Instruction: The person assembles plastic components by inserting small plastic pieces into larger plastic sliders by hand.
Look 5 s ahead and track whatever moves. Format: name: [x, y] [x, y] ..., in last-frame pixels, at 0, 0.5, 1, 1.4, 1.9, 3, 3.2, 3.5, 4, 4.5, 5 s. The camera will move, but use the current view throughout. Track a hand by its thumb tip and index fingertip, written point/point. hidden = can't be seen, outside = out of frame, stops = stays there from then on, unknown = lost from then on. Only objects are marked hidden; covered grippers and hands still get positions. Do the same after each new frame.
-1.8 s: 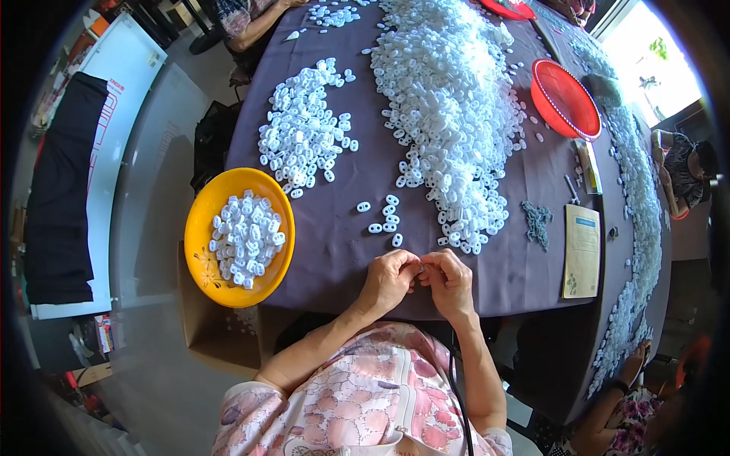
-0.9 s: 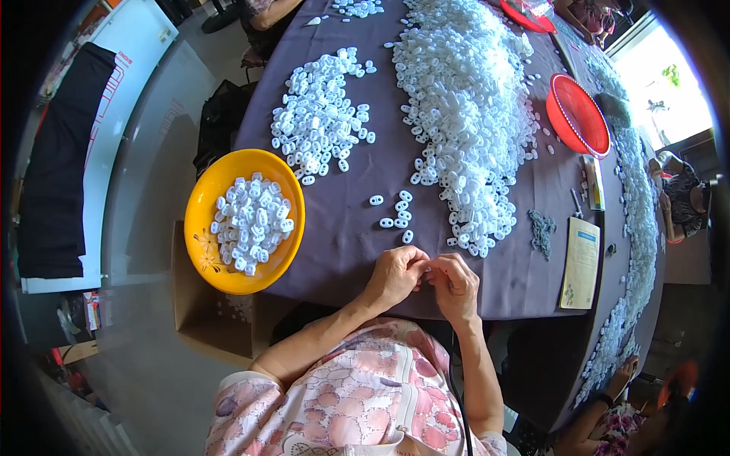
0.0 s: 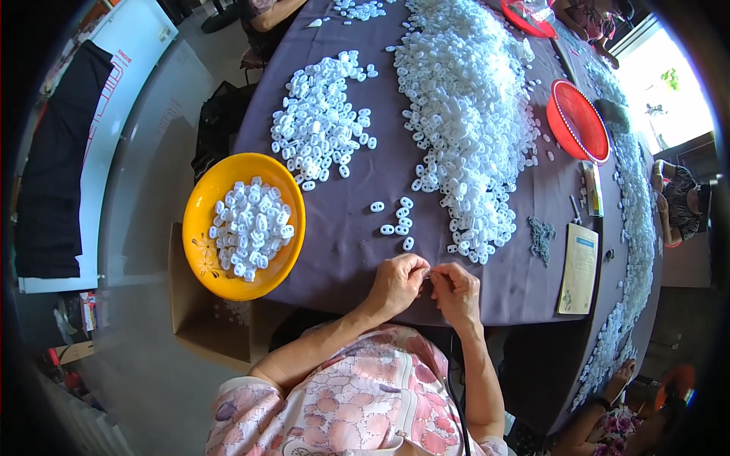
white oval two-hole slider: [408, 243] [408, 243] [408, 243] [408, 243] [419, 250] [434, 260] [433, 260] [429, 258] [429, 259] [430, 259] [429, 265]
small white plastic insert: [428, 275] [424, 272] [419, 269] [411, 267] [399, 258] [422, 268] [423, 267] [422, 265] [423, 266] hidden hidden
left hand: [423, 267]/[426, 267] [425, 270]/[427, 268] [421, 269]/[419, 269] [408, 267]/[408, 266] [398, 260]/[398, 259] [425, 265]/[423, 266] [425, 263]/[424, 266] [424, 262]/[425, 265] stops
right hand: [435, 275]/[434, 274] [434, 270]/[431, 268] [467, 239]/[468, 233] [432, 254]/[436, 245] [414, 249]/[424, 243] [438, 259]/[436, 253] [435, 260]/[434, 253] [431, 260]/[432, 254] [430, 265]/[430, 253] [425, 270]/[430, 252] [422, 270]/[428, 254]

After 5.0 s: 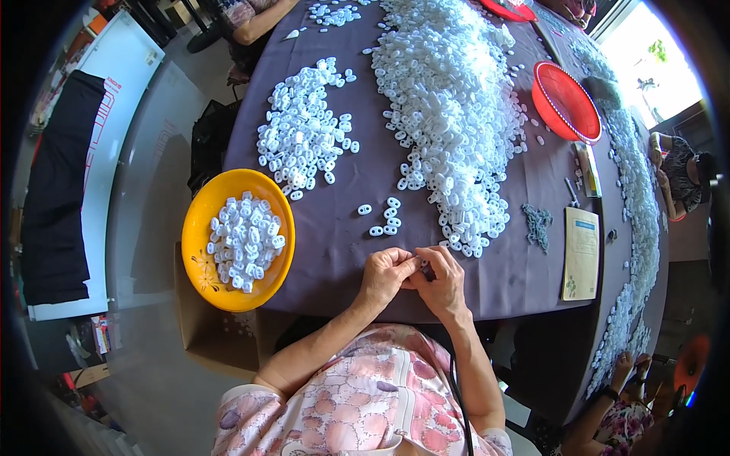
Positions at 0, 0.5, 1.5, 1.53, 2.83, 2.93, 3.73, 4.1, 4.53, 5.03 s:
white oval two-hole slider: [421, 263] [419, 264] [420, 264] [420, 265] hidden hidden [410, 266] [385, 259] [274, 239] hidden
left hand: [416, 255]/[419, 262] [415, 256]/[418, 261] [413, 258]/[416, 263] [413, 258]/[415, 263] [412, 263]/[413, 269] [412, 263]/[414, 268] [406, 258]/[407, 264] [374, 253]/[378, 256] [267, 237]/[268, 239] [268, 232]/[264, 227]
right hand: [415, 269]/[419, 252] [413, 269]/[420, 254] [415, 267]/[419, 256] [415, 267]/[419, 256] [416, 270]/[420, 262] [415, 270]/[419, 261] [444, 270]/[449, 258] [531, 247]/[532, 245] [522, 245]/[523, 246] [523, 243]/[524, 246]

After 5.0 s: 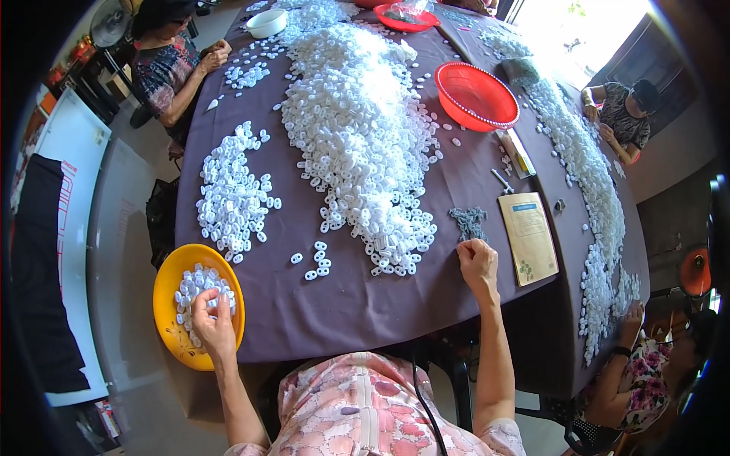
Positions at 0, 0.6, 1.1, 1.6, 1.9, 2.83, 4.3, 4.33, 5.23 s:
small white plastic insert: hidden hidden hidden hidden [355, 262] [362, 299] [363, 302] [363, 302] [346, 294]
left hand: [222, 296]/[217, 293] [301, 294]/[298, 291] [331, 273]/[319, 256] [355, 238]/[353, 232] [356, 259]/[354, 261] [357, 297]/[366, 294] [361, 297]/[366, 301] [361, 297]/[366, 301] [347, 293]/[348, 293]
right hand: [462, 246]/[464, 248] [465, 252]/[466, 252] [443, 264]/[444, 260] [441, 264]/[442, 260] [440, 262]/[441, 258] [368, 298]/[364, 295] [371, 303]/[368, 299] [371, 303]/[368, 298] [354, 268]/[351, 262]

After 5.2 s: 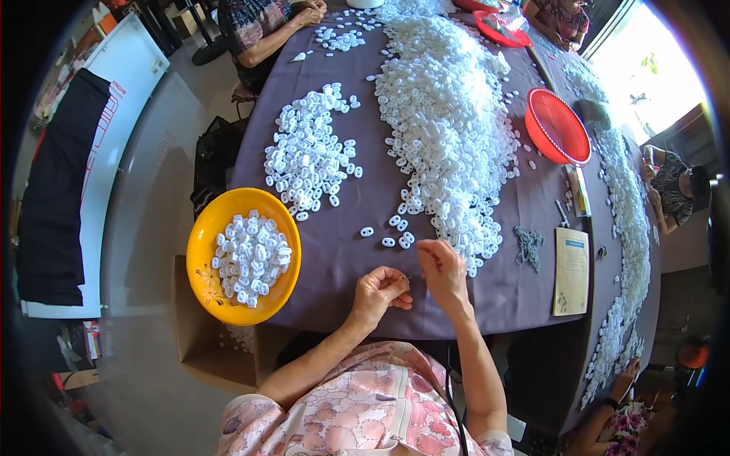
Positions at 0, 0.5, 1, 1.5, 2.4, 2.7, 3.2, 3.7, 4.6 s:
white oval two-hole slider: [408, 237] [409, 236] hidden hidden [423, 271] stops
right hand: [420, 256]/[419, 249] [409, 241]/[412, 232] [415, 262]/[419, 257] [423, 277]/[421, 268] [428, 271]/[426, 266] [427, 273]/[425, 266] stops

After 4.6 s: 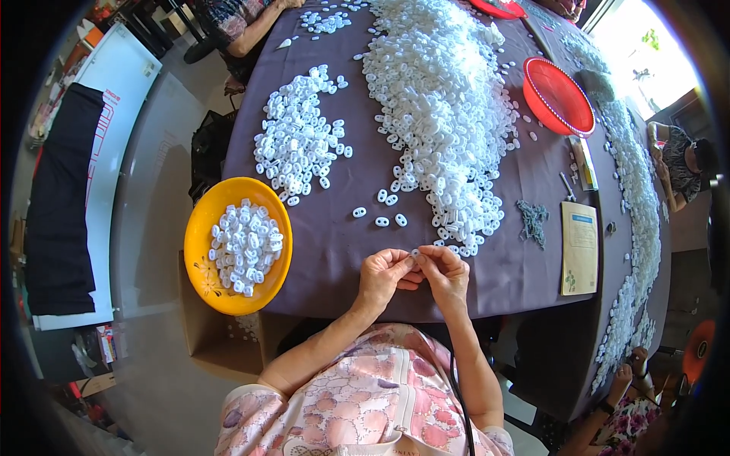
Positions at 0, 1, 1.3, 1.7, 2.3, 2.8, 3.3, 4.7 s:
right hand: [420, 256]/[419, 250] [420, 263]/[421, 251] [423, 256]/[423, 250] [416, 259]/[419, 251] [420, 265]/[425, 250] stops

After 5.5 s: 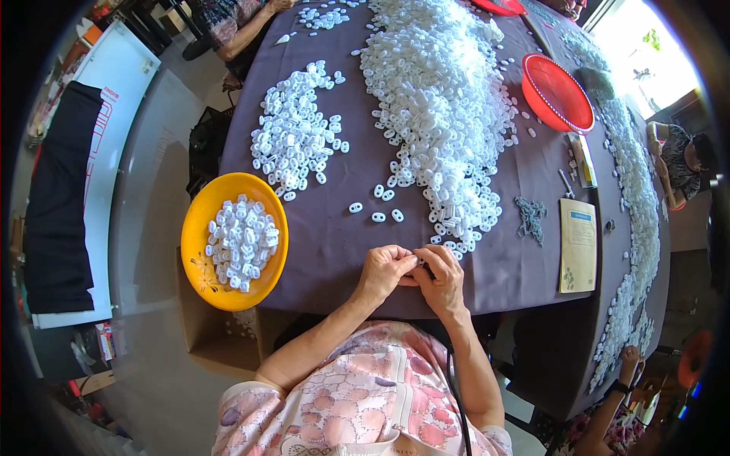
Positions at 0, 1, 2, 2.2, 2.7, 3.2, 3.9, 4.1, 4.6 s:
white oval two-hole slider: [420, 262] hidden [419, 263] [418, 263] [416, 262] [416, 261] [417, 258] [409, 262] [308, 231]
left hand: [414, 256]/[417, 259] [412, 257]/[414, 261] [414, 257]/[416, 261] [413, 257]/[415, 262] [410, 255]/[413, 260] [410, 253]/[415, 257] [411, 251]/[416, 256] [405, 254]/[408, 259] [301, 230]/[304, 230]
right hand: [416, 266]/[419, 251] [417, 266]/[418, 255] [415, 268]/[417, 253] [414, 268]/[416, 255] [413, 266]/[416, 255] [417, 268]/[418, 250] [420, 266]/[420, 250] [443, 268]/[443, 258] [519, 235]/[519, 232]

